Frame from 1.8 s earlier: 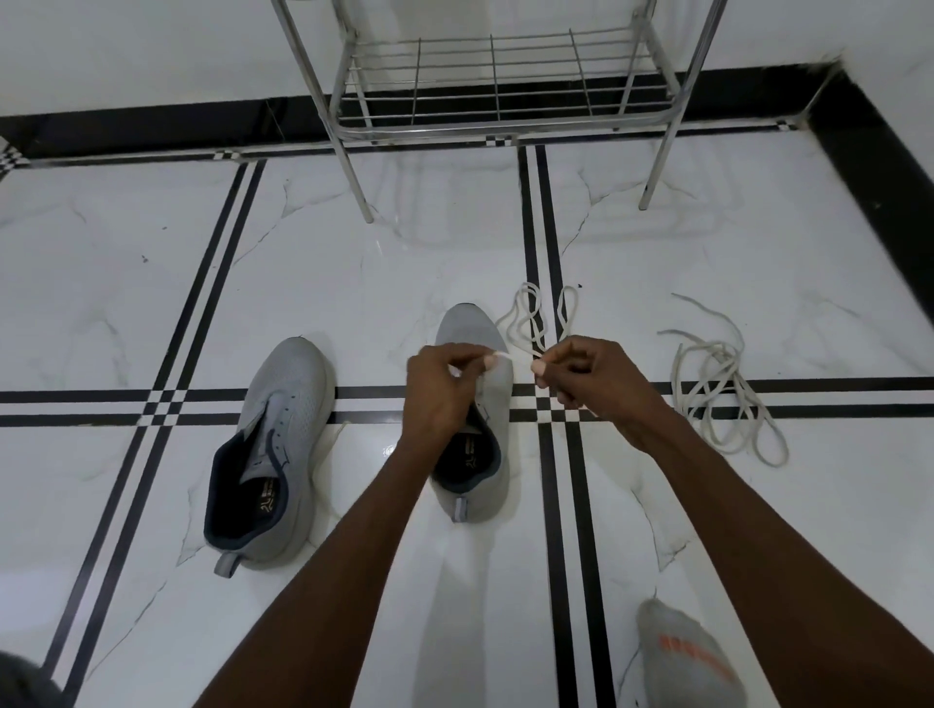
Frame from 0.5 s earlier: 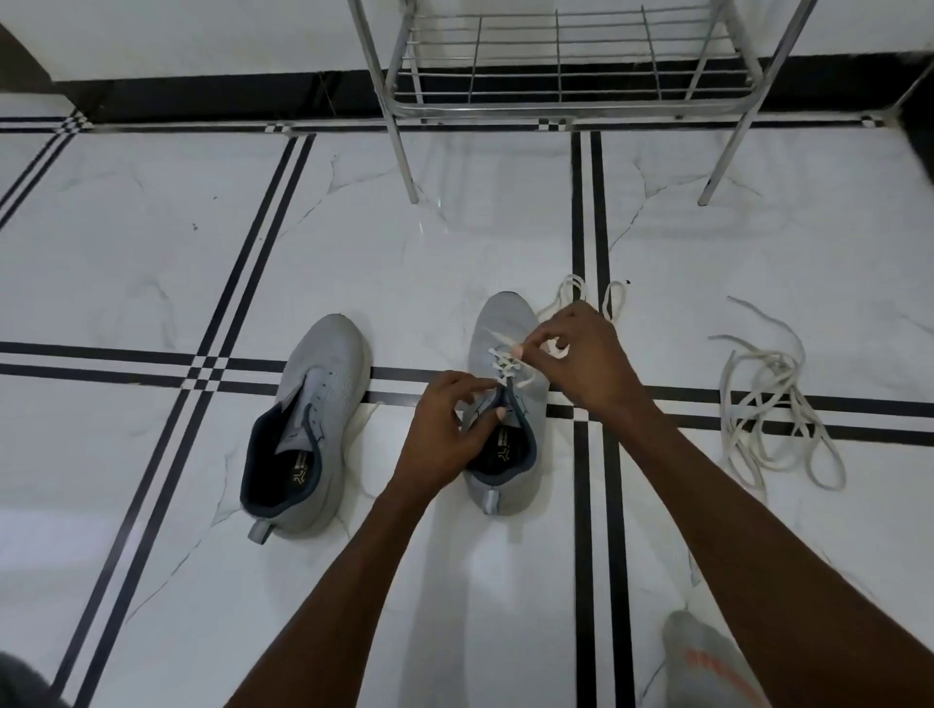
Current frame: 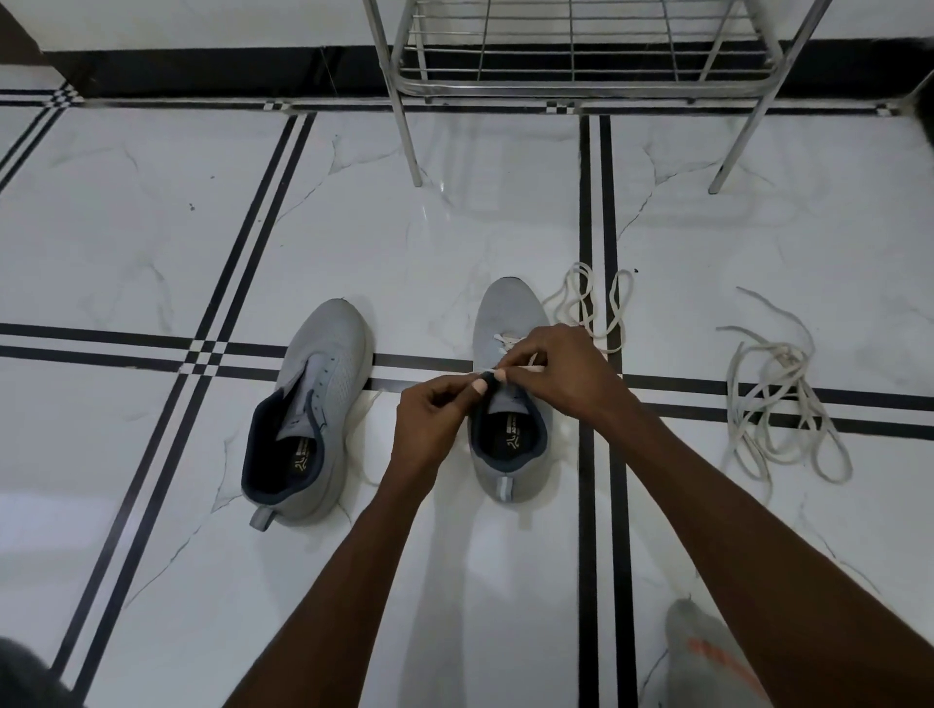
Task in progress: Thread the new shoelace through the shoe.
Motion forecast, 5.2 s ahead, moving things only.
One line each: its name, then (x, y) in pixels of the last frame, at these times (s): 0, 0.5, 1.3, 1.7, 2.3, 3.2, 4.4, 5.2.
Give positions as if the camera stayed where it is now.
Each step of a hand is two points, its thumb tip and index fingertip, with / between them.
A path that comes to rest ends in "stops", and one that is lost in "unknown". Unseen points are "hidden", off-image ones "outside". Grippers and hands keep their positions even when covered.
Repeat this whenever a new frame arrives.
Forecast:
white shoelace: (508, 352) (510, 356) (511, 367) (505, 357) (508, 360) (513, 362) (494, 379) (460, 340)
left hand: (481, 385)/(481, 377) (475, 382)/(480, 377) (474, 377)/(484, 379) (479, 392)/(483, 388) (482, 386)/(484, 387) (482, 381)/(487, 384) (453, 407)/(458, 416) (449, 323)/(451, 355)
right hand: (502, 371)/(499, 368) (507, 380)/(503, 375) (499, 380)/(503, 383) (496, 378)/(498, 381) (486, 398)/(509, 411) (507, 391)/(514, 390) (510, 396)/(514, 392) (467, 337)/(456, 335)

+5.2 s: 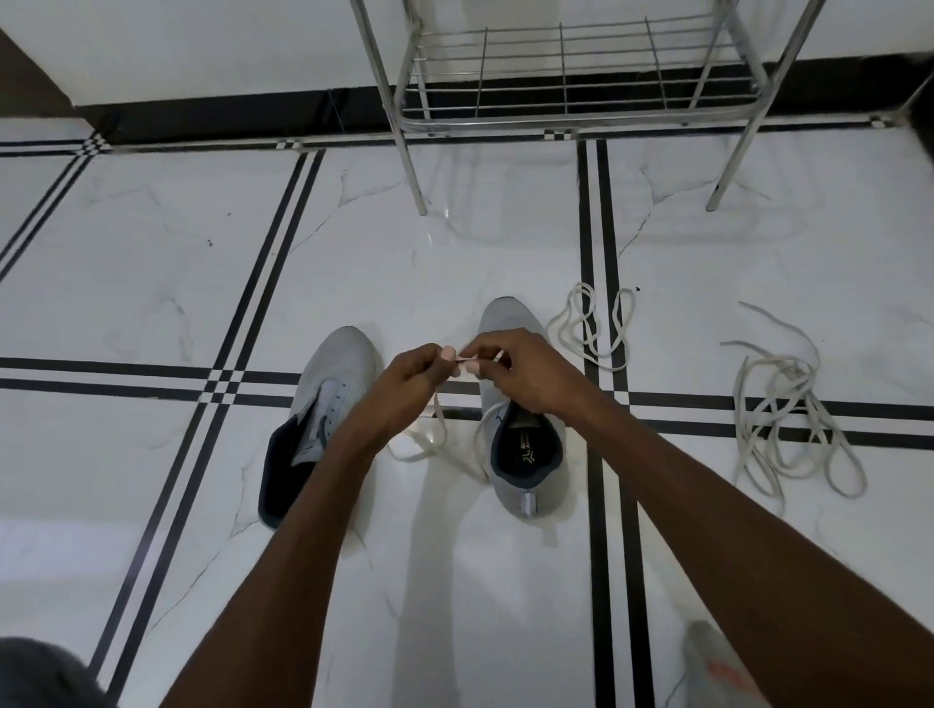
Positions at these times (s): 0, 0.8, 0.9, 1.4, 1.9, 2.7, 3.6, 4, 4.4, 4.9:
white shoelace: (464, 363) (488, 350) (488, 352) (496, 366) (514, 384) (512, 378) (525, 384) (527, 378) (533, 384) (534, 390)
left hand: (453, 347)/(456, 378) (413, 328)/(409, 342) (398, 326)/(397, 334) (456, 331)/(462, 330) (519, 404)/(519, 401) (526, 397)/(519, 399) (519, 401)/(518, 429) (518, 395)/(524, 417) stops
right hand: (471, 360)/(460, 358) (512, 343)/(508, 345) (518, 346)/(513, 349) (526, 395)/(536, 383) (543, 397)/(538, 392) (539, 397)/(533, 393) (582, 393)/(573, 402) (553, 393)/(550, 377) (639, 409)/(636, 415) (608, 411)/(601, 408)

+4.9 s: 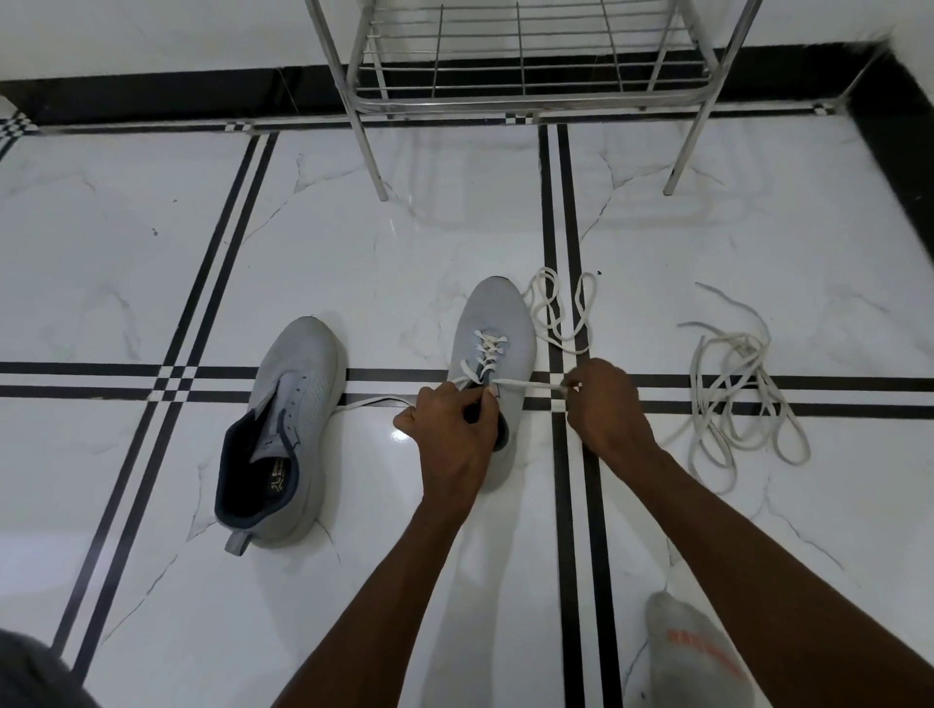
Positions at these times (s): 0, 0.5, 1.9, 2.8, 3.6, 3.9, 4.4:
grey sneaker: (489, 382) (496, 387) (499, 393) (499, 393) (499, 393) (499, 393) (526, 410)
white shoelace: (501, 375) (500, 371) (496, 341) (502, 353) (495, 360) (499, 378) (523, 394)
left hand: (482, 387)/(488, 404) (486, 383)/(477, 394) (475, 321)/(500, 319) (495, 352)/(487, 345) (486, 352)/(498, 343) (460, 384)/(466, 383) (506, 402)/(498, 394)
right hand: (573, 393)/(567, 390) (528, 378)/(532, 390) (514, 331)/(504, 305) (510, 331)/(500, 337) (502, 346)/(508, 343) (546, 374)/(556, 378) (565, 366)/(556, 388)

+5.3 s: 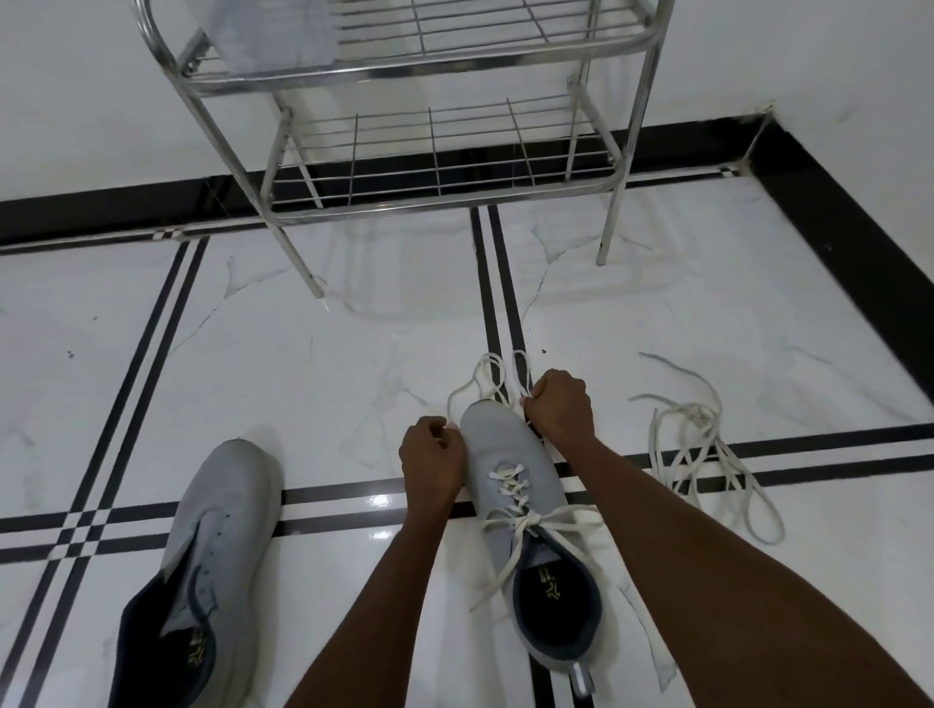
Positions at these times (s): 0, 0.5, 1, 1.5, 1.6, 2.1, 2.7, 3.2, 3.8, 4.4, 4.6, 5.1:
grey sneaker: (201, 584) (201, 584) (214, 582) (338, 548) (357, 551) (359, 560) stops
white shoelace: (499, 384) (426, 381) (341, 474) (367, 468) (379, 470) (386, 490) (398, 468) (390, 490) (386, 484) (376, 512) (366, 520) (415, 472)
left hand: (448, 424)/(447, 423) (396, 403)/(393, 394) (214, 514)/(183, 525) (326, 516)/(294, 501) (348, 516)/(312, 502) (382, 457)/(377, 431) (379, 442)/(405, 457) (365, 422)/(375, 448) (330, 438)/(344, 471) (320, 463)/(312, 463) (321, 462)/(303, 467) (350, 511)/(334, 501)
right hand: (527, 403)/(537, 401) (424, 367)/(432, 362) (312, 500)/(320, 494) (365, 501)/(361, 484) (384, 503)/(374, 493) (384, 455)/(383, 463) (421, 401)/(419, 403) (390, 437)/(380, 439) (410, 434)/(400, 440) (333, 481)/(326, 469) (327, 486)/(321, 484) (358, 490)/(354, 497)

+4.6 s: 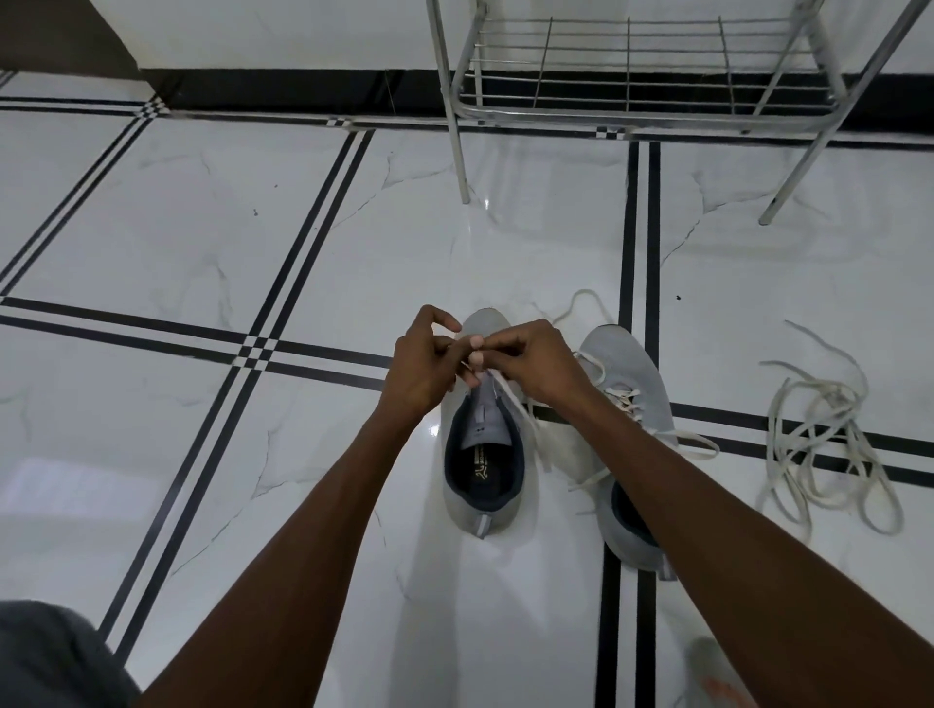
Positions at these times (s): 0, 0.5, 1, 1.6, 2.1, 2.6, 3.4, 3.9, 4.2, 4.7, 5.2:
grey sneaker: (485, 422) (485, 422) (487, 424) (492, 429) (482, 430) (494, 431) (498, 437) stops
white shoelace: (518, 380) (558, 358) (559, 357) (567, 360) (560, 362) (500, 376) (459, 385) (443, 385) (463, 393) (502, 367) (478, 352)
left hand: (474, 332)/(455, 334) (478, 386)/(463, 376) (465, 373)/(466, 367) (462, 368)/(473, 383) (459, 371)/(459, 377) (374, 399)/(389, 397) (414, 378)/(405, 354) (430, 387)/(419, 359) (461, 391)/(462, 396) (496, 359)/(499, 361) (447, 348)/(456, 351)
right hand: (473, 354)/(469, 351) (488, 371)/(483, 376) (490, 372)/(495, 388) (492, 385)/(495, 391) (486, 386)/(491, 388) (484, 389)/(484, 395) (484, 395)/(484, 399) (484, 400)/(485, 407) (489, 393)/(493, 396) (515, 362)/(518, 359) (505, 351)/(515, 351)

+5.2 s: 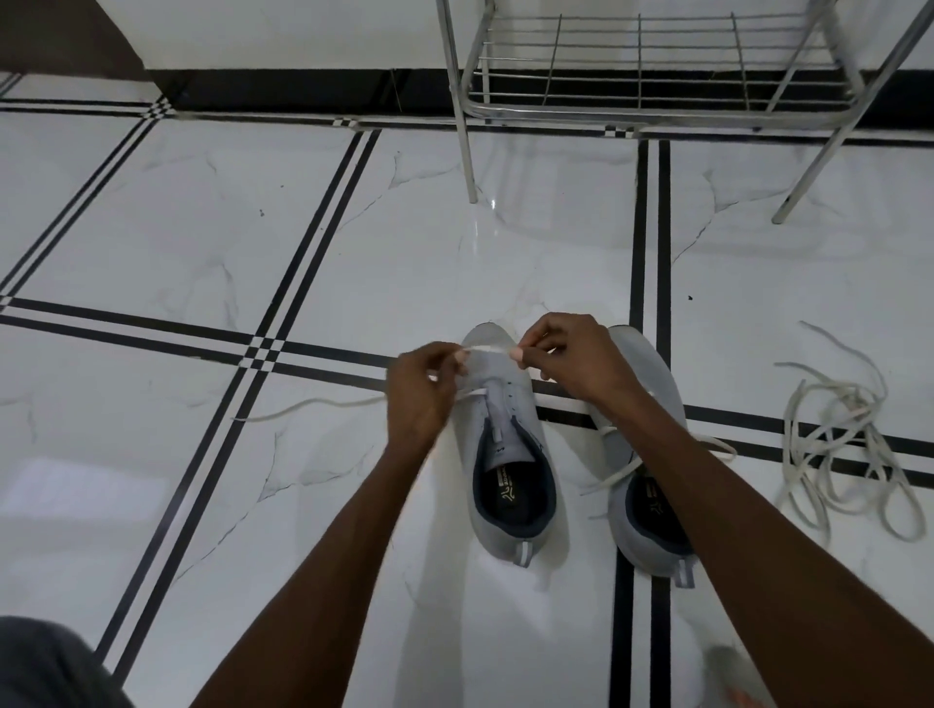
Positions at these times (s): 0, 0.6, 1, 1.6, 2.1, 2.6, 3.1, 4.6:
white shoelace: (487, 353) (453, 368) (475, 366) (414, 373) (406, 384) (404, 386) stops
left hand: (456, 349)/(465, 353) (413, 358)/(423, 363) (471, 361)/(480, 354) (482, 378)/(485, 379) (489, 391)/(489, 392) (498, 389)/(496, 390) stops
right hand: (516, 352)/(525, 353) (529, 358)/(526, 362) (511, 357)/(520, 355) (498, 382)/(521, 378) (508, 392)/(524, 411) (522, 389)/(509, 386) (527, 389)/(511, 383) (521, 402)/(511, 386)

